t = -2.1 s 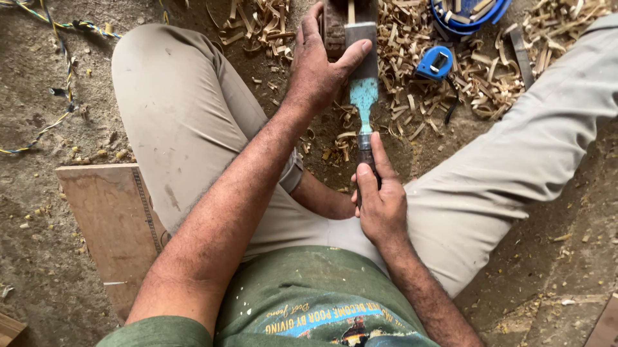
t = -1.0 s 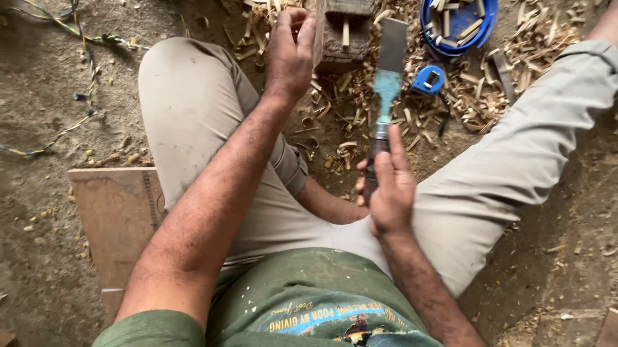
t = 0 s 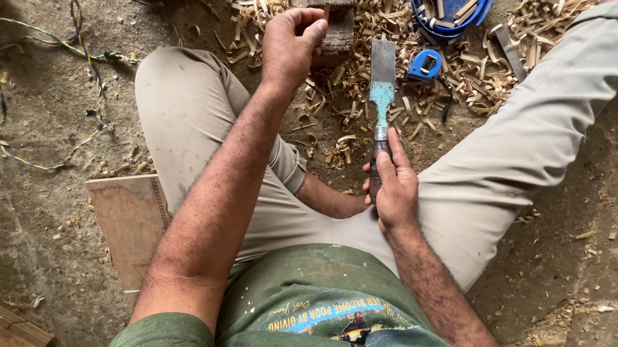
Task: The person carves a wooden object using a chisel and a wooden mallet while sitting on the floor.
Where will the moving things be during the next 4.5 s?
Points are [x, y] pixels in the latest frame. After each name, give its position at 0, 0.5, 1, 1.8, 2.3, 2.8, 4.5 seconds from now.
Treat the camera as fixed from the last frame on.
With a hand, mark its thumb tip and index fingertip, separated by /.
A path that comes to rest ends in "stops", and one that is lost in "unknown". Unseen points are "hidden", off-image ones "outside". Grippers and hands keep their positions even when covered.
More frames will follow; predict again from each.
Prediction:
wide chisel with turquoise neck: [381, 114] [384, 112] [385, 111] [381, 109] [357, 112] [355, 111] [365, 94]
small wooden peg: [326, 13] [336, 19] [340, 23] stops
left hand: [323, 26]/[324, 19] [332, 32]/[325, 29] [332, 30]/[326, 33] [340, 13]/[310, 11] [359, 50]/[298, 10] [358, 49]/[294, 12] [303, 8]/[310, 20]
right hand: [383, 155]/[391, 131] [385, 153]/[392, 129] [386, 151]/[393, 127] [386, 157]/[392, 130] [363, 164]/[368, 134] [361, 163]/[367, 134] [368, 142]/[375, 114]

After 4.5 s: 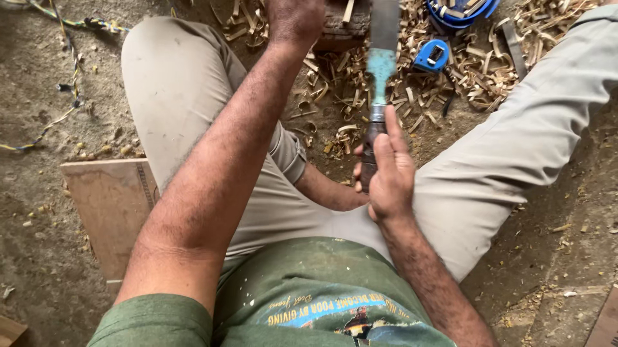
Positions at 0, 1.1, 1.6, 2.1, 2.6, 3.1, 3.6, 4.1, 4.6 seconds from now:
wide chisel with turquoise neck: [380, 87] [394, 103] [370, 112] [368, 112] [366, 109] [369, 93] [370, 96] [383, 101] [454, 114]
small wooden peg: [349, 11] [349, 11] [349, 11] [349, 11] [349, 11] hidden hidden hidden [420, 19]
left hand: outside/[318, 0] outside/[327, 9] [373, 41]/outside [372, 45]/outside [377, 40]/outside [393, 20]/outside outside [342, 12]/[325, 16] [418, 34]/[407, 31]
right hand: [382, 138]/[388, 108] [393, 153]/[400, 125] [375, 167]/[382, 136] [372, 165]/[379, 135] [366, 163]/[376, 131] [362, 148]/[378, 115] [375, 137]/[384, 106] [383, 151]/[394, 121] [433, 165]/[456, 131]

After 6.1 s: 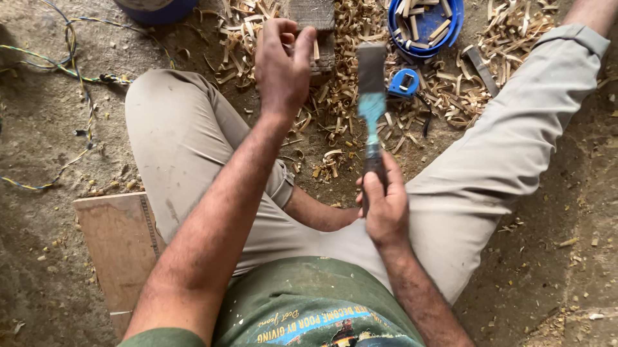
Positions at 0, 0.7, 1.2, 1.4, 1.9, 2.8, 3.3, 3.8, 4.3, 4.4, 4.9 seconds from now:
wide chisel with turquoise neck: [372, 125] [332, 137] [331, 135] [332, 138] [331, 135] [337, 113] [354, 152] [360, 155] [351, 151] [344, 151] [335, 144]
small wooden peg: [316, 49] [316, 49] [316, 49] [316, 49] [316, 49] [316, 49] [316, 49] [325, 67] [327, 56] stops
left hand: [314, 38]/[299, 37] [338, 80]/[282, 45] [339, 82]/[280, 45] [341, 81]/[283, 42] [341, 80]/[282, 42] [334, 46]/[273, 18] [341, 91]/[289, 55] [328, 83]/[311, 60] [342, 84]/[290, 44] [345, 85]/[287, 44] [343, 82]/[284, 40]
right hand: [373, 174]/[381, 148] [338, 187]/[346, 157] [336, 185]/[343, 156] [336, 188]/[342, 158] [336, 185]/[344, 155] [344, 155]/[351, 128] [360, 198]/[369, 170] [363, 198]/[371, 171] [355, 200]/[365, 171] [350, 199]/[358, 170] [337, 194]/[346, 162]

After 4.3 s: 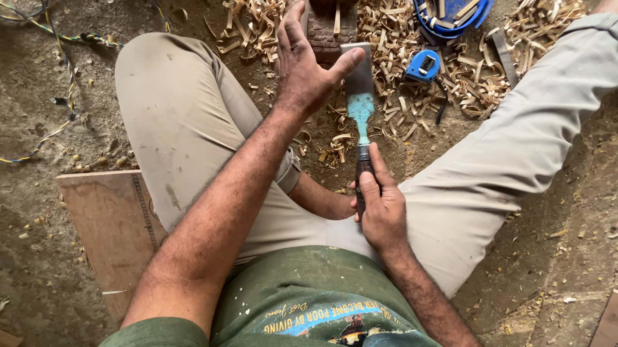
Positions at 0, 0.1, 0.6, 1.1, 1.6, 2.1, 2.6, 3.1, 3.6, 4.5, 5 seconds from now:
wide chisel with turquoise neck: [362, 125] [354, 125] [345, 117] [346, 109] [338, 94] [387, 119] [378, 128] [380, 129] [389, 132] [600, 135] outside
small wooden peg: [337, 20] [337, 20] [337, 20] [337, 20] [337, 20] [337, 20] [333, 26] [343, 42] hidden hidden hidden
left hand: [354, 52]/[299, 4] [357, 53]/[296, 4] [356, 50]/outside [360, 39]/outside [357, 14]/[321, 1] [277, 7]/outside [336, 40]/[325, 29] [343, 63]/[348, 53] [308, 27]/[306, 23] outside outside
right hand: [365, 177]/[374, 147] [359, 176]/[368, 145] [347, 170]/[356, 137] [343, 161]/[355, 129] [339, 143]/[349, 111] [387, 173]/[395, 140] [381, 172]/[388, 144] [380, 171]/[388, 143] [390, 172]/[397, 145] [522, 180]/[582, 161] [541, 188]/[600, 174]

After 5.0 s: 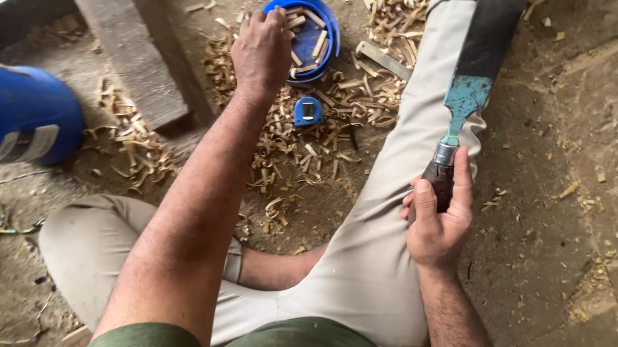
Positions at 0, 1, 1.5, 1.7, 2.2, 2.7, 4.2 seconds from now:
wide chisel with turquoise neck: [458, 120] [472, 58] [485, 78] [512, 90] [443, 84] [440, 74] [474, 87]
steel ruler: [385, 61] [385, 61] [368, 54] [360, 51] [421, 87] [541, 257] [541, 257]
left hand: [285, 21]/[282, 22] [317, 53]/[332, 36] [362, 58]/[357, 50] [337, 62]/[323, 60] [430, 141]/[432, 129] [571, 239]/[572, 224] outside
right hand: [424, 183]/[463, 149] [434, 141]/[471, 110] [437, 155]/[476, 121] [453, 165]/[496, 132] [409, 144]/[435, 116] [398, 128]/[437, 100] [430, 157]/[470, 127]

